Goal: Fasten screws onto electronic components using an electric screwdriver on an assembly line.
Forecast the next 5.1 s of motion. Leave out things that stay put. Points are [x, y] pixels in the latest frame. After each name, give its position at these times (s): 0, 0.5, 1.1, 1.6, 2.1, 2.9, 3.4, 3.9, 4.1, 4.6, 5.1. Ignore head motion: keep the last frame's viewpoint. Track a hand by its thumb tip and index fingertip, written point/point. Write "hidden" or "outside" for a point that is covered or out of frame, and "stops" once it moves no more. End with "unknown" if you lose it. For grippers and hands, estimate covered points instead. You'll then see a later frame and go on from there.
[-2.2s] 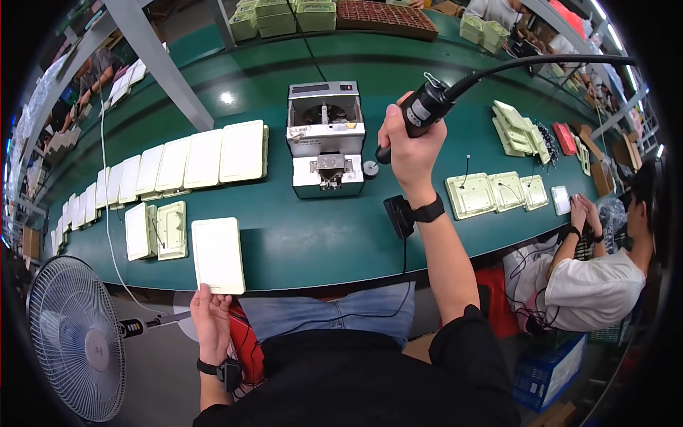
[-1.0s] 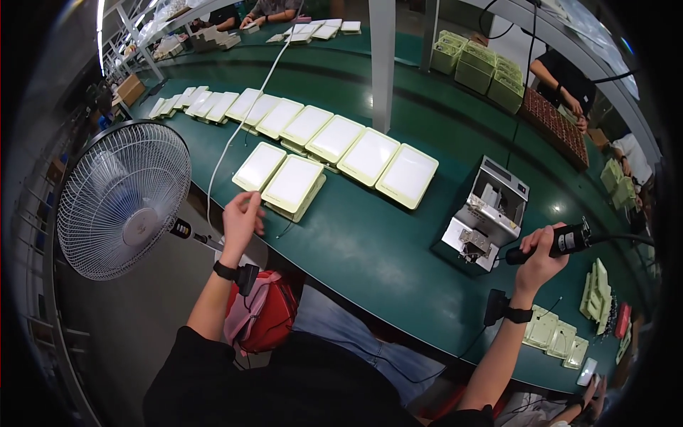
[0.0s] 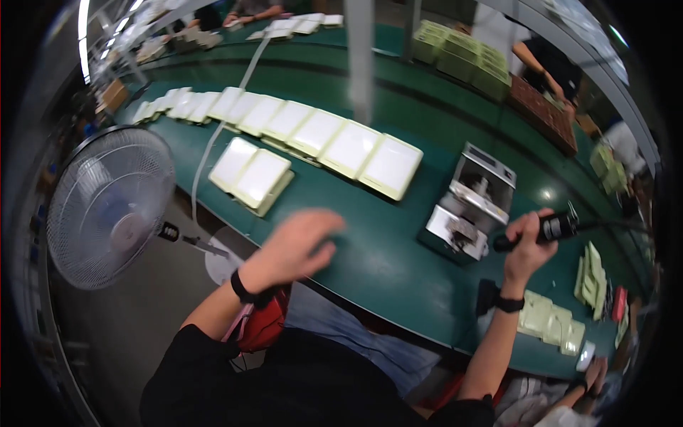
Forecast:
black electric screwdriver: [542, 231] [577, 412] [535, 255] [477, 241] [449, 246] [443, 246] [495, 222] [509, 225] [507, 218] [489, 259] [487, 261]
pale green panel with white face and wire: [535, 315] [532, 303] [411, 287] stops
left hand: [328, 256]/[340, 230] [502, 347]/[528, 323] [392, 323]/[412, 305] [396, 326]/[406, 310] [387, 320]/[409, 306] [392, 321]/[406, 303] [380, 318]/[416, 309] stops

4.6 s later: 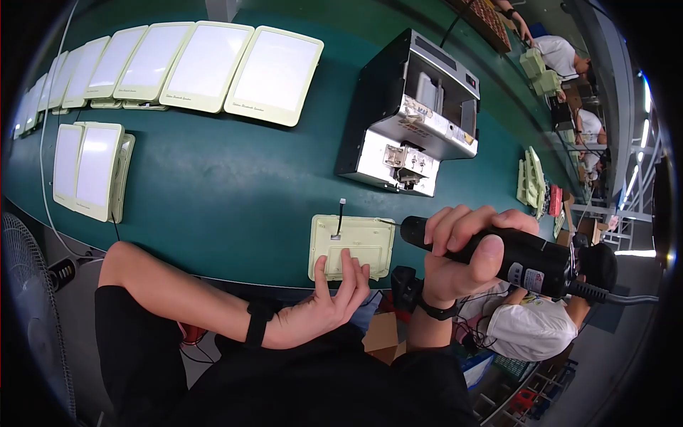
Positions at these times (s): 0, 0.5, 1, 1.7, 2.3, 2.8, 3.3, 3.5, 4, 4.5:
black electric screwdriver: [494, 251] [488, 249] [483, 247] [533, 257] [531, 268] [511, 245] [536, 220] [517, 262] [497, 263] [492, 264]
pale green panel with white face and wire: [351, 248] [352, 248] [351, 248] [357, 229] [356, 228] hidden hidden hidden [353, 230] [352, 228]
left hand: [332, 283]/[362, 264] [331, 283]/[361, 264] [333, 284]/[360, 263] [341, 274]/[364, 247] [337, 272]/[365, 246] unknown
right hand: [494, 245]/[503, 211] [487, 242]/[498, 213] [480, 243]/[488, 215] [555, 249]/[561, 213] [551, 258]/[562, 228] [526, 229]/[539, 198] [549, 195]/[550, 167] [531, 257]/[538, 225] [494, 251]/[506, 232] [490, 251]/[501, 232]

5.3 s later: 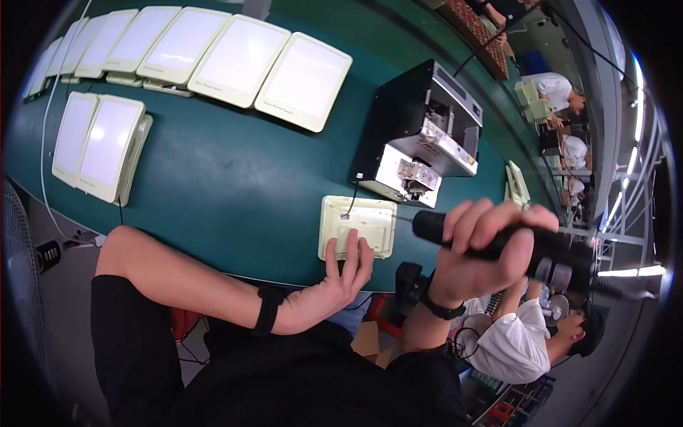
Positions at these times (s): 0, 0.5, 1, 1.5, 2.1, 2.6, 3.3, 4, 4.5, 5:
black electric screwdriver: [507, 244] [435, 262] [426, 275] [530, 224] [477, 303] [470, 298] [466, 296] [518, 225] [432, 334] [414, 328]
pale green panel with white face and wire: [357, 227] [357, 225] [358, 224] [357, 227] [355, 227] [354, 229] [352, 224] [339, 237] stops
left hand: [338, 271]/[362, 248] [339, 271]/[344, 254] [340, 271]/[345, 256] [339, 266]/[366, 249] [344, 276]/[346, 261] [343, 279]/[345, 262] [346, 275]/[349, 256] [309, 269]/[324, 232] [315, 274]/[324, 231] [316, 274]/[335, 227]
right hand: [529, 234]/[529, 210] [411, 282]/[434, 230] [388, 293]/[414, 247] [551, 214]/[558, 193] [486, 317]/[493, 285] [473, 312]/[482, 282] [456, 302]/[467, 279] [531, 206]/[533, 186] [425, 353]/[443, 307] [393, 347]/[418, 307]

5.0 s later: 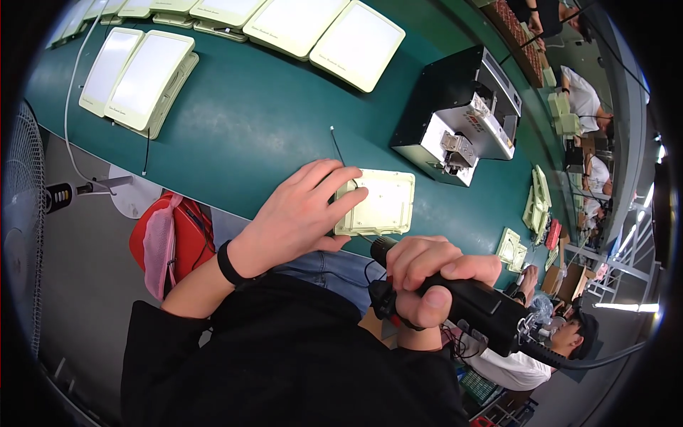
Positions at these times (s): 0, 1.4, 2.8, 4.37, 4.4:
black electric screwdriver: [454, 290] [491, 289] [485, 283] [497, 308] [498, 307]
pale green panel with white face: [149, 79] [149, 79] [149, 79] [105, 61] [101, 60]
pale green panel with white face and wire: [374, 202] [276, 168] [351, 191] [155, 78] [150, 76]
pale green panel with white face: [110, 69] [110, 69] [110, 69] [73, 67] [70, 69]
left hand: [341, 238]/[371, 189] [222, 170]/[276, 135] [337, 210]/[337, 178] [181, 90]/[146, 47] [172, 87]/[139, 47]
right hand: [433, 307]/[456, 270] [496, 285]/[496, 266] [490, 278]/[491, 258] [503, 303]/[509, 285] [503, 303]/[509, 285]

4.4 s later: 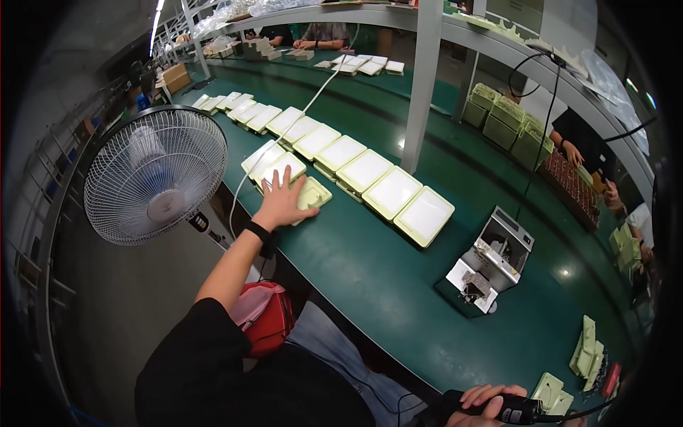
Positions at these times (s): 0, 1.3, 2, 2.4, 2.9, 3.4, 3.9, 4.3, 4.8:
black electric screwdriver: [496, 407] outside [519, 283] [486, 307] [481, 303] [489, 305] [515, 296] [508, 322] [505, 321]
pale green panel with white face and wire: [308, 199] [294, 184] stops
pale green panel with wire: [549, 390] [475, 361] [431, 343] [429, 342] [428, 342] [427, 340] [428, 335] stops
left hand: [316, 213]/[303, 176] [436, 396]/[471, 376] [405, 375]/[424, 363] [406, 378]/[421, 363] [404, 376]/[429, 366] [403, 374]/[426, 362] [404, 369]/[423, 356] stops
right hand: [500, 399]/[512, 388] outside [519, 272]/[531, 270] [477, 302]/[495, 300] [468, 296]/[488, 300] [492, 302]/[504, 294] [523, 288]/[530, 277] [507, 313]/[520, 307] [504, 311]/[515, 309]

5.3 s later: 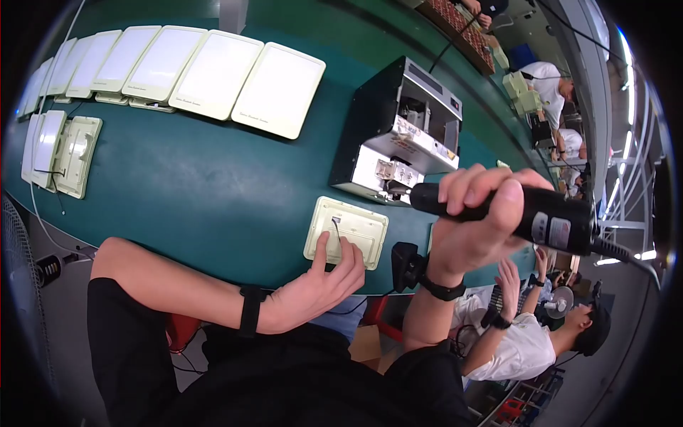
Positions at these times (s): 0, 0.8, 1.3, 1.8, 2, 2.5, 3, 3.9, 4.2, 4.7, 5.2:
black electric screwdriver: [507, 210] [476, 266] [475, 260] [507, 214] [451, 248] [418, 242] [411, 236] [504, 222] [507, 282] [511, 207] [478, 306]
pale green panel with wire: [346, 233] [343, 234] [344, 231] [353, 229] [353, 228] [352, 229] [351, 230] [368, 228] stops
left hand: [336, 283]/[349, 257] [332, 283]/[349, 259] [335, 285]/[347, 258] [347, 296]/[344, 282] [338, 289]/[327, 287] [334, 284]/[322, 288] [334, 284]/[321, 288] [340, 284]/[350, 257] [337, 282]/[350, 252] [336, 279]/[357, 249] [326, 290]/[362, 242]
right hand: [526, 195]/[533, 178] [475, 256]/[485, 241] [478, 255]/[484, 241] [522, 197]/[524, 176] [467, 250]/[472, 210] [413, 261]/[429, 212] [397, 256]/[417, 218] [520, 210]/[518, 184] [530, 276]/[533, 249] [522, 185]/[517, 170] [481, 305]/[490, 285]

